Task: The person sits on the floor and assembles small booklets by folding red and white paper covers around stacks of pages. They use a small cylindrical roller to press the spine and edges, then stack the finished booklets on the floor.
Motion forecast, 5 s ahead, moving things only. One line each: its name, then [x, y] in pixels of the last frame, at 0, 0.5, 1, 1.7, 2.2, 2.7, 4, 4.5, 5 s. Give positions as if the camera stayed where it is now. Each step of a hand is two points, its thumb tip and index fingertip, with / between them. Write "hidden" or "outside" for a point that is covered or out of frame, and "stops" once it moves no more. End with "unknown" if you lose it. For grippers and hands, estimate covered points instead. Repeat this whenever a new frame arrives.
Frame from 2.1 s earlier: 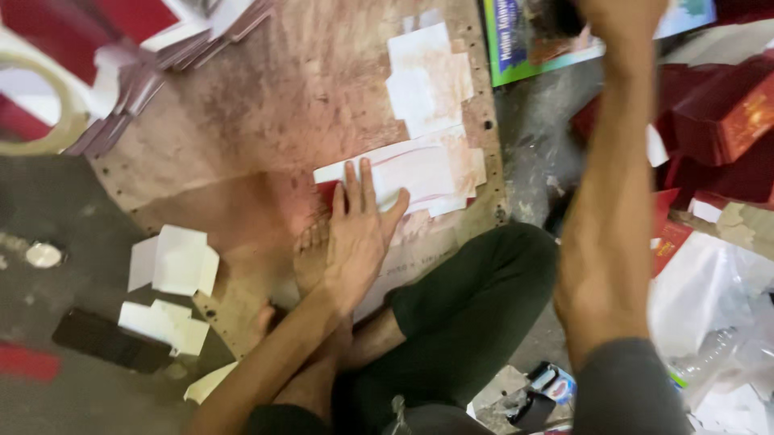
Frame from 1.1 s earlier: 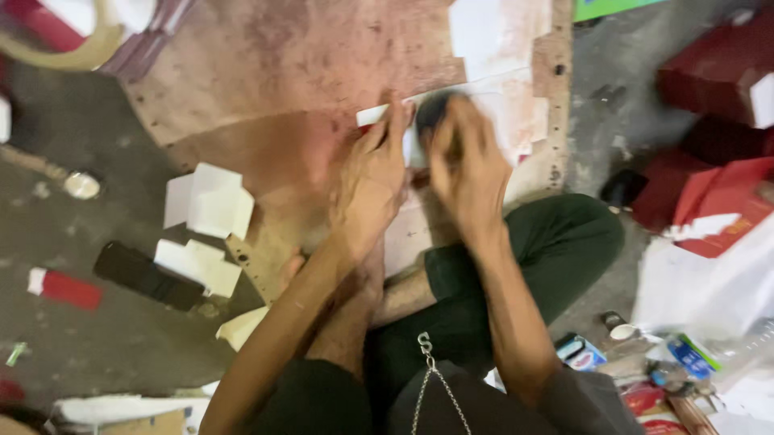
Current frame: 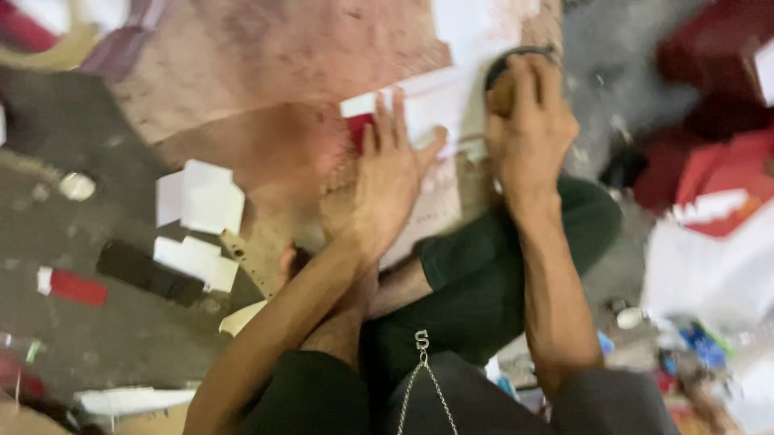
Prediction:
dark round pressing weight: [513, 75] [519, 148] [488, 107] [628, 40] stops
stack of red and white paper covers: hidden hidden hidden hidden hidden hidden [475, 146] [381, 189] [387, 166]
stack of red and white paper covers: [417, 117] [417, 117] [417, 117] [417, 117] [452, 131] [456, 132] [268, 68] stops
left hand: [405, 165]/[436, 135] [411, 153]/[435, 125] [422, 161]/[407, 68] [425, 157]/[427, 113] [407, 143]/[427, 121] [410, 143]/[419, 116] [452, 149]/[465, 78] [373, 199]/[373, 178] [360, 186]/[350, 166]
right hand: [497, 126]/[513, 90] [489, 142]/[519, 110] [455, 91]/[494, 54] [651, 44]/[655, 53] [473, 144]/[506, 107] [454, 166]/[496, 95] [513, 173]/[527, 147] [421, 205]/[420, 192] [385, 177]/[404, 182]

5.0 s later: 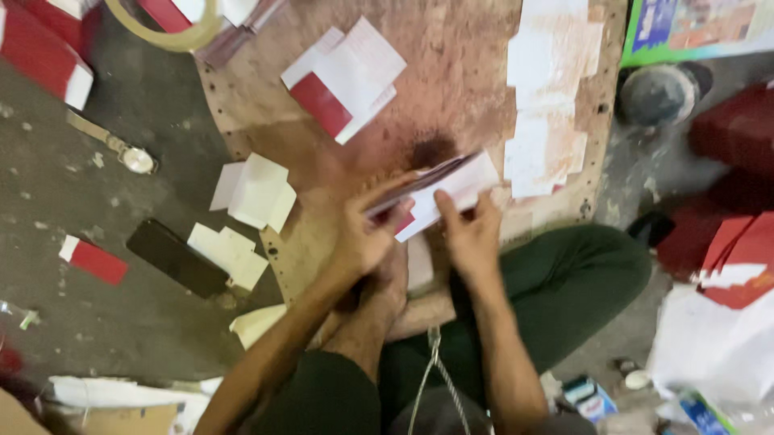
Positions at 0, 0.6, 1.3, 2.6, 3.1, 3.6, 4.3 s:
stack of red and white paper covers: [438, 196] [418, 190] [439, 217] [442, 172] [428, 189] [431, 219] [431, 211]
left hand: [410, 211]/[401, 192] [398, 206]/[399, 179] [420, 211]/[415, 173] [408, 212]/[397, 181] [410, 214]/[402, 183] [412, 222]/[402, 190] [409, 215]/[400, 184]
right hand: [437, 205]/[452, 212] [462, 247]/[496, 205] [467, 212]/[456, 196] [468, 219]/[468, 204] [476, 218]/[469, 198] [470, 223]/[459, 222] [468, 214]/[456, 208]

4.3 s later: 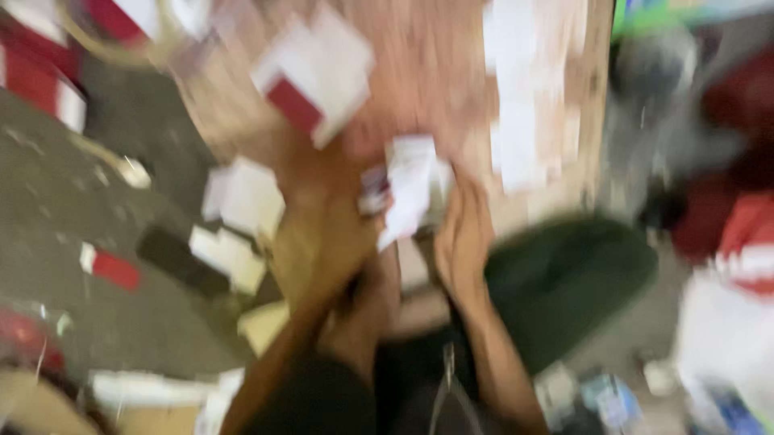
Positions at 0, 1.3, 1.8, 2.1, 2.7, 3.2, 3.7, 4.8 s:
stack of red and white paper covers: [409, 193] [385, 148] [404, 154] [406, 186] [386, 170] [391, 156] [397, 148] [394, 186]
left hand: [386, 199]/[375, 168] [386, 183]/[372, 156] [384, 190]/[370, 165] [389, 195]/[375, 168] [380, 181]/[367, 155] [390, 186]/[378, 162] [392, 185]/[379, 162] [390, 193]/[377, 170]
right hand: [447, 194]/[437, 188] [438, 194]/[440, 182] [439, 212]/[439, 195] [447, 210]/[447, 185] [441, 191]/[439, 165] [435, 200]/[433, 182] [439, 206]/[439, 192] [432, 193]/[429, 176]

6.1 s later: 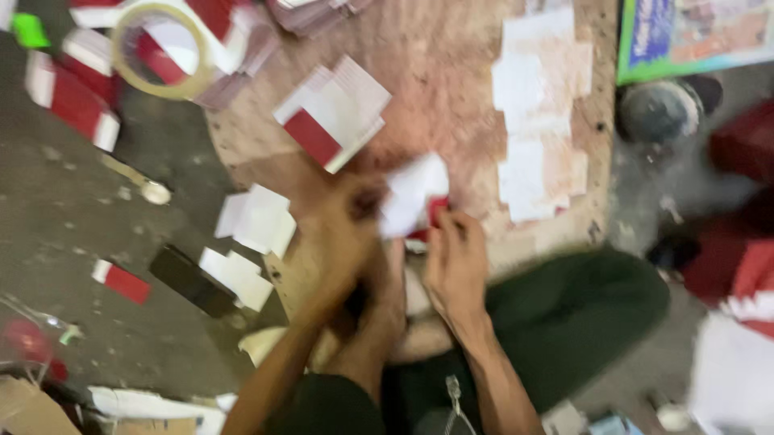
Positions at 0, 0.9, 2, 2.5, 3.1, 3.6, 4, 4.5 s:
stack of red and white paper covers: [409, 199] [414, 191] [405, 184] [416, 216] [414, 206] [410, 210] [420, 215] [417, 210]
left hand: [404, 190]/[389, 164] [405, 222]/[393, 199] [375, 194]/[358, 176] [392, 204]/[379, 187] [409, 202]/[395, 182] [397, 211]/[379, 193] [405, 194]/[389, 182] [387, 198]/[376, 183]
right hand: [441, 213]/[446, 193] [438, 235]/[446, 216] [451, 258]/[465, 226] [435, 231]/[437, 213] [440, 224]/[446, 200] [436, 243]/[440, 228] [442, 221]/[446, 203] [434, 231]/[448, 221]

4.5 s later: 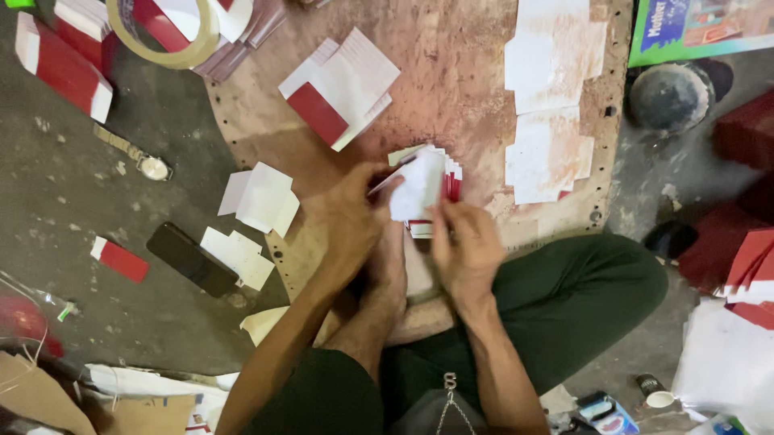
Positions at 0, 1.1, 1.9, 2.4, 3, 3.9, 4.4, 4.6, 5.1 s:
stack of red and white paper covers: [420, 187] [393, 170] [414, 178] [417, 208] [366, 199] [371, 381] stops
stack of red and white paper covers: [340, 89] [340, 89] [340, 89] [340, 89] [340, 89] [352, 232] [410, 272] [409, 240] [389, 205]
left hand: [389, 179]/[378, 164] [379, 168]/[372, 163] [402, 174]/[388, 154] [415, 179]/[413, 149] [426, 227]/[433, 162] [385, 223]/[388, 216] [392, 269]/[407, 238] [393, 252]/[390, 214] [355, 210]/[355, 184]
right hand: [435, 210]/[448, 200] [428, 207]/[435, 197] [432, 207]/[441, 187] [440, 210]/[438, 190] [481, 145]/[494, 128] [419, 244]/[414, 227] [425, 249]/[440, 235] [418, 231]/[441, 206] [437, 311]/[434, 288]

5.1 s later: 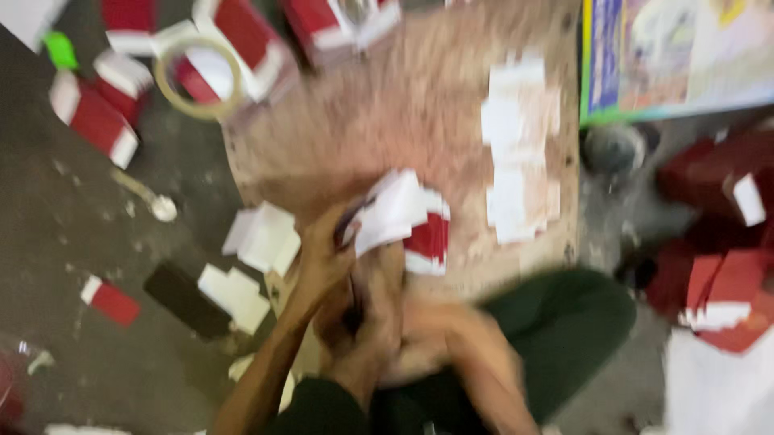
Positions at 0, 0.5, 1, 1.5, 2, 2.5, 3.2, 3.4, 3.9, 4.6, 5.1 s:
stack of red and white paper covers: [387, 210] [404, 228] [404, 200] [382, 206] [400, 231] [398, 231] [389, 203] [398, 183] [382, 192] [373, 204] [374, 199]
left hand: [354, 226]/[355, 202] [386, 232]/[382, 203] [391, 228]/[385, 201] [393, 234]/[386, 204] [391, 246]/[380, 216] [389, 248]/[382, 218] [399, 243]/[390, 214] [392, 235]/[381, 210] [397, 238]/[382, 211] [388, 242]/[373, 216] [385, 238]/[371, 213]
right hand: [430, 303]/[426, 284] [423, 230]/[427, 219] [439, 217]/[439, 202] [416, 214]/[418, 199] [433, 237]/[440, 221] [422, 230]/[435, 208] [421, 219]/[432, 200] [429, 241]/[433, 237] [425, 245]/[429, 226] [416, 246]/[426, 231] [410, 242]/[421, 228]

